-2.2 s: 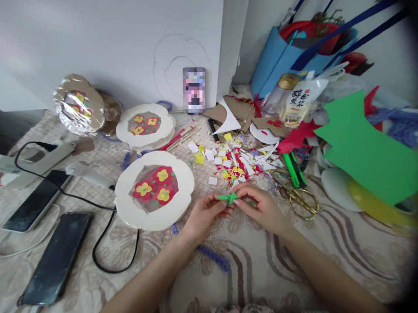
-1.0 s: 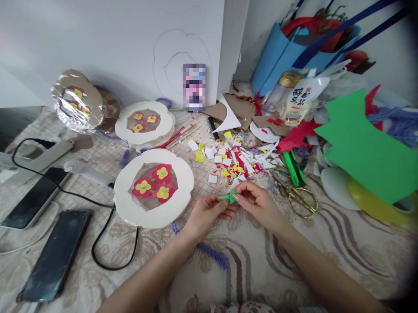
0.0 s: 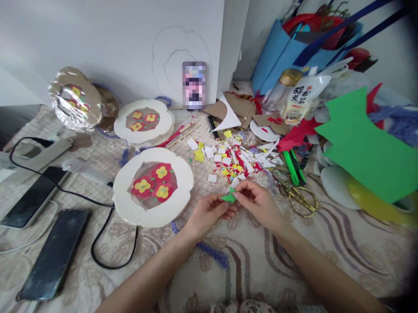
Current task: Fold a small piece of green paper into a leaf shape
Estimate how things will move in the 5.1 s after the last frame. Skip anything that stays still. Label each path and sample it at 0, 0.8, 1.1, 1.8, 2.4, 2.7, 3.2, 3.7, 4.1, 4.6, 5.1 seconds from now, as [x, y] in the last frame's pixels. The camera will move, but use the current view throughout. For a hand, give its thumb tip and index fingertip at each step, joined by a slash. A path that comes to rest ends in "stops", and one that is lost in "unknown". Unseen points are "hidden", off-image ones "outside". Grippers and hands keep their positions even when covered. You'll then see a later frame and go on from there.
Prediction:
right hand: [235, 194]/[237, 195] [232, 196]/[234, 197] [232, 196]/[234, 198] [231, 199]/[230, 191] [234, 194]/[232, 191] [233, 198]/[231, 189] [233, 197]/[234, 187] [232, 197]/[233, 189] [231, 198]/[231, 191] [232, 195]/[232, 203] [232, 194]/[235, 200]

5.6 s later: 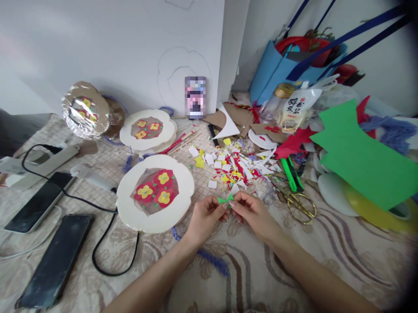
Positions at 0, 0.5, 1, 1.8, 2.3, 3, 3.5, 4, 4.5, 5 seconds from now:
small folded green paper: [226, 200] [225, 200] [225, 198] [220, 193] stops
left hand: [230, 204]/[224, 210] [228, 203]/[224, 208] [228, 202]/[223, 208] [220, 195]/[215, 203] stops
right hand: [230, 202]/[234, 209] [230, 201]/[234, 210] [230, 198]/[234, 207] [204, 115]/[198, 113] [211, 121]/[203, 117] [214, 122]/[209, 120] [217, 132]/[213, 131] [213, 118]/[205, 115] [206, 115]/[200, 115] [216, 139]/[211, 138]

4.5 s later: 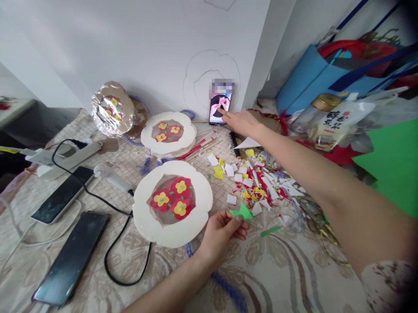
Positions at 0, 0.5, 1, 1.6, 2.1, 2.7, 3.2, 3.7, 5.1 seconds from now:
small folded green paper: [244, 212] [244, 213] [253, 224] [251, 223] [248, 221] [248, 218] [245, 216] [245, 215] [252, 218]
left hand: [244, 216]/[238, 222] [244, 217]/[239, 223] [255, 229]/[250, 232] [253, 226]/[245, 226] [255, 228]/[245, 228] [247, 220]/[240, 223] [245, 218]/[238, 222] [245, 219]/[239, 221] [254, 228]/[246, 229]
right hand: [230, 122]/[223, 121] [243, 151]/[236, 149] [268, 229]/[258, 225] [261, 234]/[255, 234] [257, 227]/[256, 227] [250, 159]/[244, 158] [230, 122]/[223, 120] [252, 174]/[245, 174] [253, 224]/[260, 233]

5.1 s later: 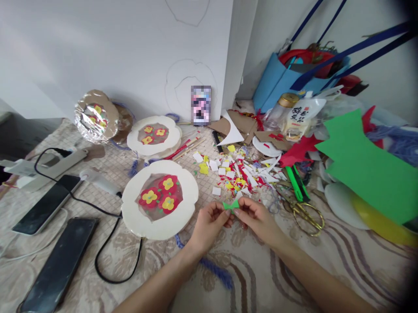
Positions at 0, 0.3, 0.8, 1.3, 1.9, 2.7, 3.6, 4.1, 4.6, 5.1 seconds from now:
small folded green paper: [233, 204] [231, 205] [231, 206] [230, 207] [230, 210] [230, 212] [231, 209] [231, 206] [231, 208] [229, 210]
right hand: [234, 209]/[240, 216] [234, 208]/[240, 216] [244, 213]/[232, 211] [238, 215]/[235, 216] [234, 209]/[236, 213] [235, 209]/[237, 213] [237, 206]/[239, 209] [246, 198]/[239, 202] [236, 207]/[237, 207] [236, 208]/[238, 210]

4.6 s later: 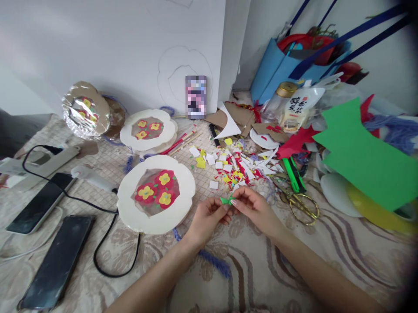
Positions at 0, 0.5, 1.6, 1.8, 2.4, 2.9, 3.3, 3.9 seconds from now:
right hand: [233, 200]/[234, 200] [233, 201]/[235, 202] [235, 200]/[233, 193] [229, 199]/[228, 191] [231, 201]/[230, 190] [237, 194]/[230, 195] [232, 201]/[232, 203] [232, 199]/[232, 206]

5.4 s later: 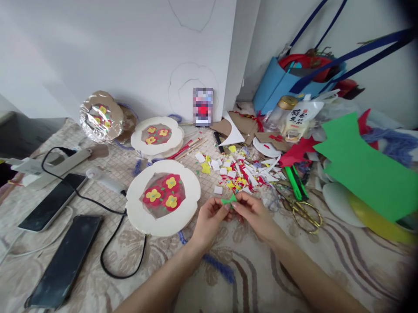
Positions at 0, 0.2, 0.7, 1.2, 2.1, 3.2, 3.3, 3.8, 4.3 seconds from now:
left hand: [229, 203]/[226, 208] [224, 199]/[227, 208] [230, 204]/[229, 207] [229, 205]/[225, 208] [231, 208]/[229, 204] [231, 212]/[232, 207] [230, 212]/[232, 208] [229, 204]/[228, 210] [233, 209]/[228, 212]

